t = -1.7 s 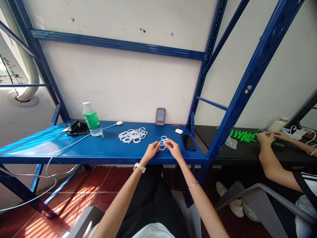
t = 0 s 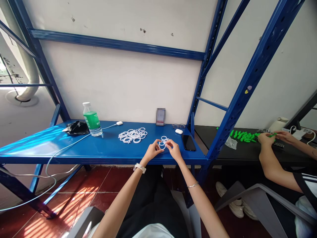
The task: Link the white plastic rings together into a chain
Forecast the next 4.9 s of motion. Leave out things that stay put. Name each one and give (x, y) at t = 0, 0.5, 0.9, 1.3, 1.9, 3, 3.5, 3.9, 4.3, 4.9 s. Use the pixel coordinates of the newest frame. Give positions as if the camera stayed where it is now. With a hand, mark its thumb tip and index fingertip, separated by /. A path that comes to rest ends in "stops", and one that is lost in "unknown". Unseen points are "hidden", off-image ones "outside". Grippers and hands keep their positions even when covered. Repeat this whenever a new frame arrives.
left hand: (164, 150)/(162, 143) (165, 149)/(163, 143) (164, 147)/(163, 144) (165, 148)/(163, 149) (164, 145)/(161, 151) (164, 146)/(162, 152) (163, 147)/(162, 153) (165, 147)/(163, 152) (166, 146)/(163, 152) (168, 139)/(165, 148)

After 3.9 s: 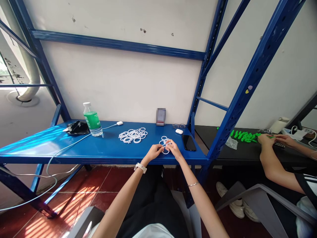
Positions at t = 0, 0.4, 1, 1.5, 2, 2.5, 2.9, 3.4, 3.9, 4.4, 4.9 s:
left hand: (165, 147)/(164, 152) (166, 146)/(163, 152) (168, 139)/(166, 148) (168, 139)/(163, 147) (168, 140)/(167, 144) (169, 142)/(166, 148) (169, 143)/(166, 148) (169, 143)/(164, 148) (168, 142)/(166, 147) (167, 141)/(166, 140) (172, 144)/(171, 141)
right hand: (165, 144)/(166, 144) (165, 145)/(167, 144) (168, 142)/(168, 142) (170, 140)/(168, 142) (169, 142)/(166, 142) (169, 144)/(169, 145) (169, 145)/(169, 146) (168, 145)/(170, 146) (168, 144)/(169, 145) stops

